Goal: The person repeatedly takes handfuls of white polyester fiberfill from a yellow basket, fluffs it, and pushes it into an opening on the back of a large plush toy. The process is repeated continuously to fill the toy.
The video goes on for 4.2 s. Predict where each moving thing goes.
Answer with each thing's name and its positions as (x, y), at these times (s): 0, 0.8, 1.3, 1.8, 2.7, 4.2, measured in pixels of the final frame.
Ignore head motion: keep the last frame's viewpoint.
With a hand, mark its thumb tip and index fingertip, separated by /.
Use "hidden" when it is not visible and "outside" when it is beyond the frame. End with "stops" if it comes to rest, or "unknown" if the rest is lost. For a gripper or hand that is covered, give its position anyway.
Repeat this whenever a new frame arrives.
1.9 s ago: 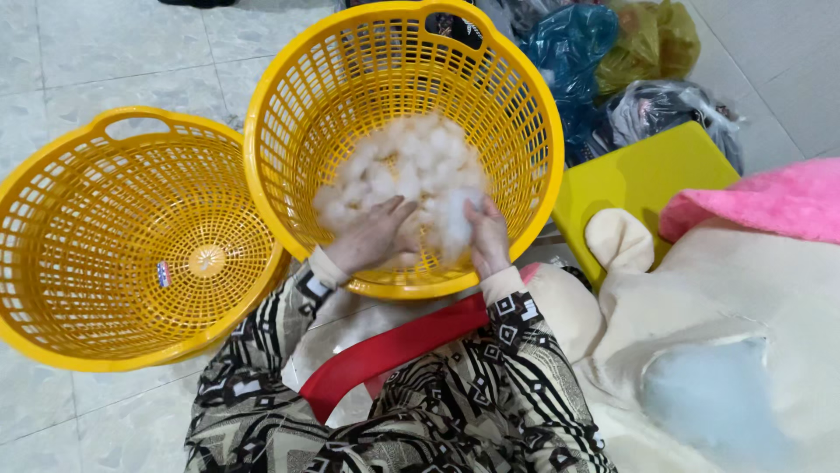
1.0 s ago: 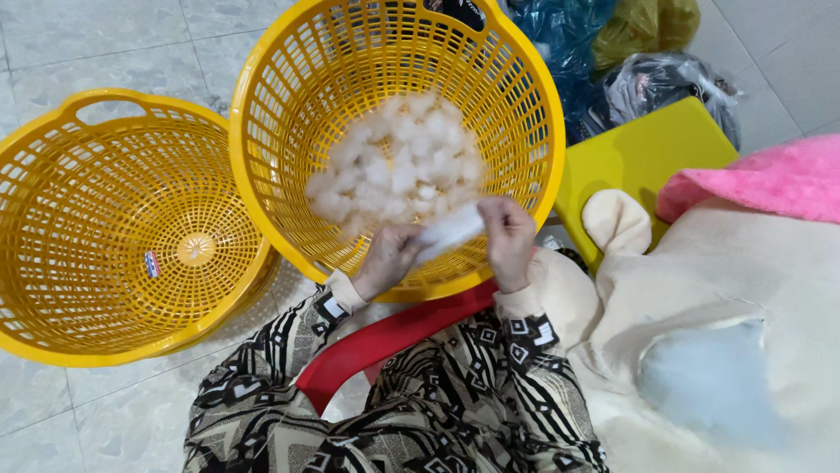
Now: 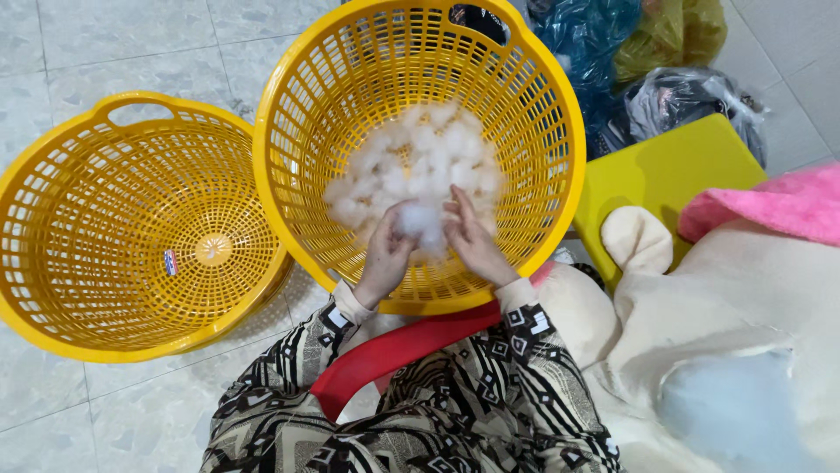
handful of white fiberfill: (421, 223) (454, 227) (444, 227) (445, 231) (424, 212) hidden
left hand: (419, 234)/(415, 201) (342, 172)/(362, 150) (440, 249)/(431, 213) (429, 229)/(436, 218) (411, 212)/(414, 206) outside/(805, 414)
right hand: (443, 226)/(453, 185) (448, 237)/(450, 220) (449, 245)/(458, 210) (477, 235)/(502, 198) (526, 169)/(536, 140) outside

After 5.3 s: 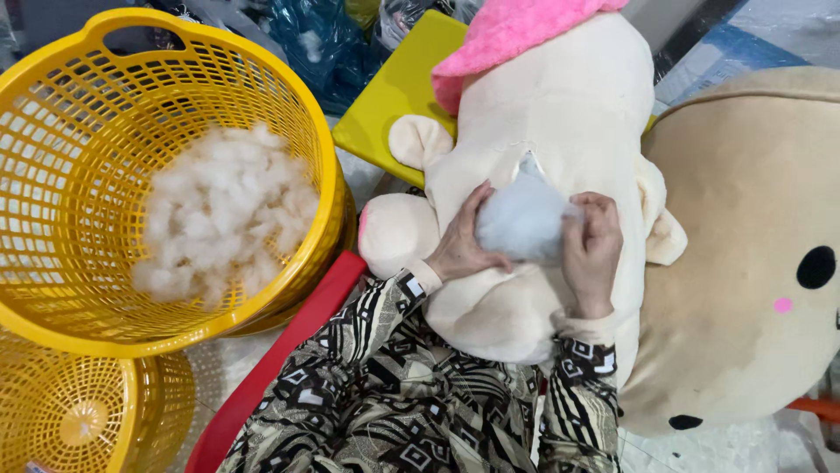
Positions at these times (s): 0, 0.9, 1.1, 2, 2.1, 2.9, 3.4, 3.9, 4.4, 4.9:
handful of white fiberfill: (528, 219) (689, 228) (584, 213) (327, 195) (321, 193) (225, 230) (192, 250) (176, 265) (222, 243) (264, 235)
left hand: (514, 273)/(485, 181) (511, 257)/(502, 181) (498, 266)/(476, 169) (145, 201)/(123, 161) (196, 265)/(134, 208) (217, 224)/(224, 209) (190, 230)/(210, 243) (147, 237)/(177, 251) (187, 235)/(204, 221) (98, 249)/(90, 240)
right hand: (574, 210)/(573, 205) (695, 242)/(690, 226) (617, 224)/(614, 210) (335, 198)/(342, 189) (330, 195)/(337, 185) (251, 239)/(237, 205) (303, 134)/(303, 122) (273, 227)/(248, 164) (238, 260)/(230, 243) (264, 233)/(264, 230)

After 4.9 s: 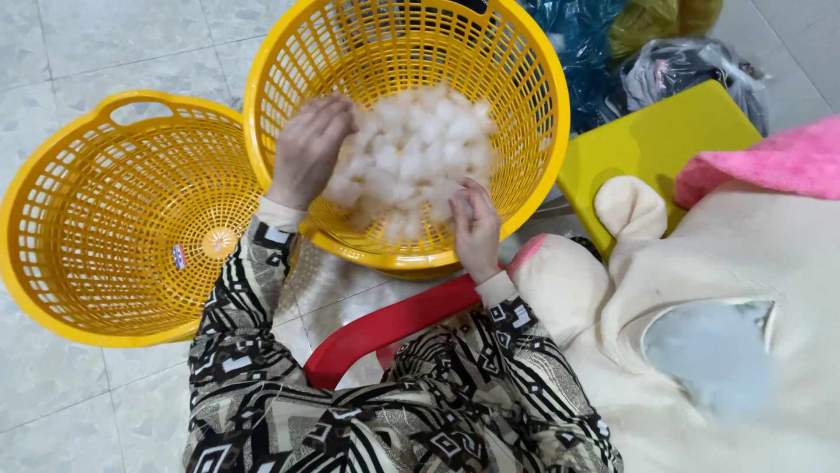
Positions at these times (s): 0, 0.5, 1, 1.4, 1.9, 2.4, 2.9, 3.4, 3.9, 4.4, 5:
handful of white fiberfill: (459, 204) (494, 198) hidden hidden hidden hidden hidden hidden hidden hidden hidden
handful of white fiberfill: hidden hidden (717, 371) (717, 371) (717, 371) (749, 379) (765, 403) outside (820, 331) (480, 208) (398, 218)
left hand: (346, 137)/(347, 127) (366, 207)/(343, 153) (365, 205)/(345, 153) (509, 271)/(543, 200) (663, 404)/(728, 274) (721, 402)/(749, 322) (716, 435)/(815, 375) (676, 422)/(755, 349) (651, 356)/(682, 234) (458, 215)/(465, 180) (410, 215)/(411, 195)
right hand: (458, 200)/(458, 197) (506, 200)/(488, 183) (424, 232)/(433, 182) (506, 316)/(530, 273) (661, 391)/(720, 339) (783, 405)/(816, 377) (796, 440)/(798, 417) outside (828, 349)/outside (498, 248)/(513, 220) (554, 184)/(557, 167)

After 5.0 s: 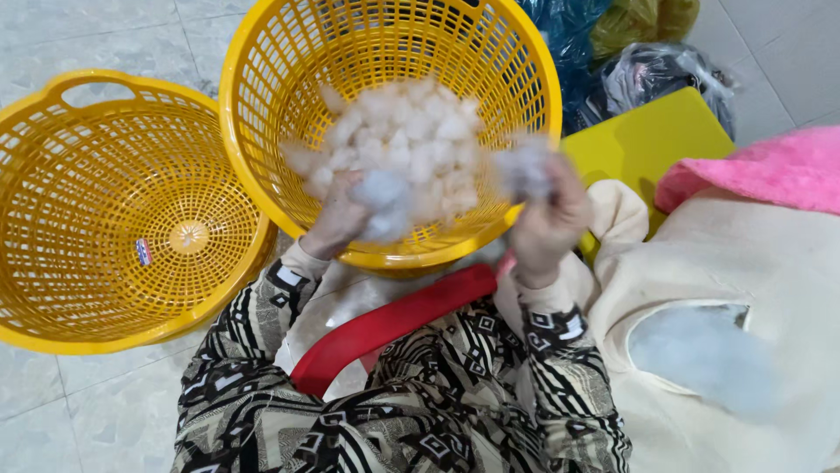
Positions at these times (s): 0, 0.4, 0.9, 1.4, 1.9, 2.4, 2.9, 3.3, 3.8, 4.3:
handful of white fiberfill: (382, 204) (346, 178) (413, 202) (423, 212) (423, 206) (413, 195) (407, 230) (392, 204) (423, 206) (444, 194)
left hand: (392, 202)/(393, 182) (346, 171)/(351, 156) (397, 206)/(397, 167) (230, 154)/(238, 125) (365, 190)/(340, 124) (423, 216)/(422, 178) (413, 222)/(412, 217) (397, 191)/(399, 187) (416, 213)/(421, 201) (298, 146)/(284, 130)
right hand: (534, 171)/(537, 155) (480, 180)/(477, 140) (417, 220)/(413, 186) (424, 206)/(421, 197) (425, 209)/(427, 187) (447, 203)/(445, 166) (505, 173)/(505, 165) (475, 189)/(493, 146) (425, 215)/(430, 189) (445, 201)/(453, 187)

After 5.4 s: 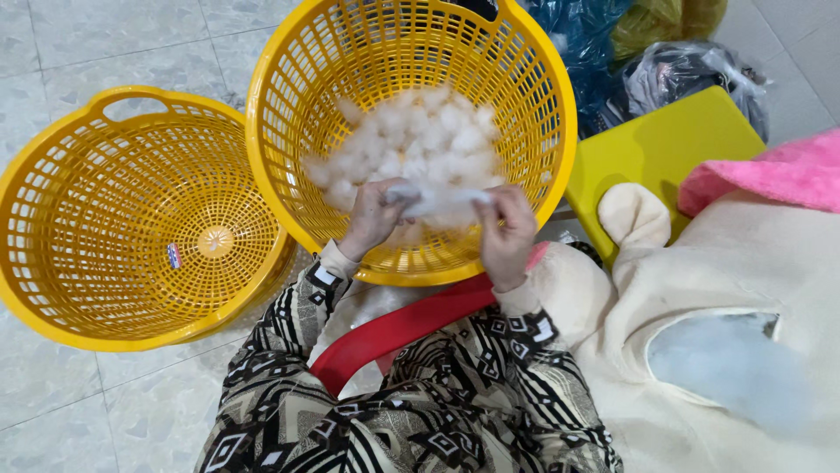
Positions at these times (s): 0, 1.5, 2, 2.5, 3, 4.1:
handful of white fiberfill: (440, 202) (360, 169) (389, 185) hidden hidden hidden
handful of white fiberfill: hidden hidden hidden (744, 377) (744, 377) (767, 405)
left hand: (409, 197)/(418, 190) (375, 164)/(382, 165) (385, 168)/(402, 162) (413, 246)/(402, 203) (524, 306)/(559, 252) (795, 414)/outside
right hand: (481, 202)/(485, 199) (614, 257)/(659, 266) (438, 233)/(455, 191) (436, 233)/(458, 192) (653, 336)/(721, 324) (701, 428)/outside

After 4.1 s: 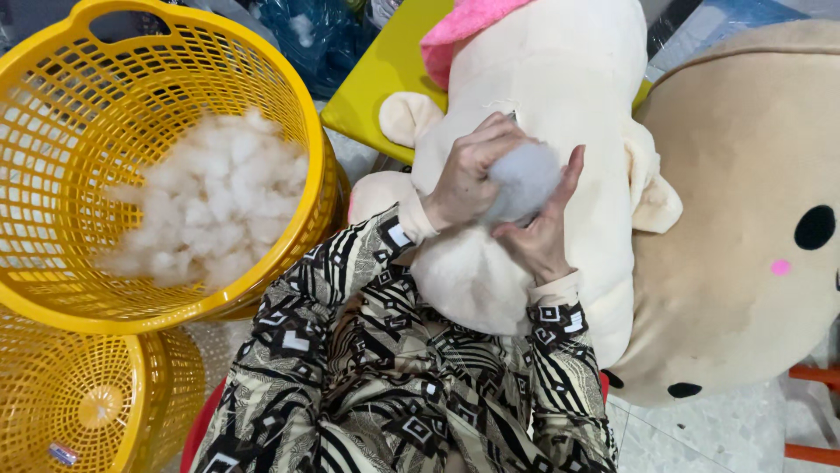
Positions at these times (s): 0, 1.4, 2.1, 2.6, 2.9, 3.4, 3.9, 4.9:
handful of white fiberfill: (520, 181) (399, 80) (237, 183) (110, 219) (144, 222) (229, 241) (286, 194) (238, 237)
left hand: (515, 173)/(539, 144) (349, 15)/(362, 35) (222, 188)/(231, 178) (96, 219)/(113, 211) (119, 224)/(150, 212) (161, 212)/(191, 194) (210, 270)/(147, 217) (216, 234)/(223, 222)
right hand: (495, 229)/(586, 154) (473, 218)/(519, 159) (263, 171)/(260, 176) (237, 202)/(189, 185) (252, 185)/(226, 126) (255, 235)/(241, 226) (271, 186)/(269, 166) (219, 205)/(219, 202)

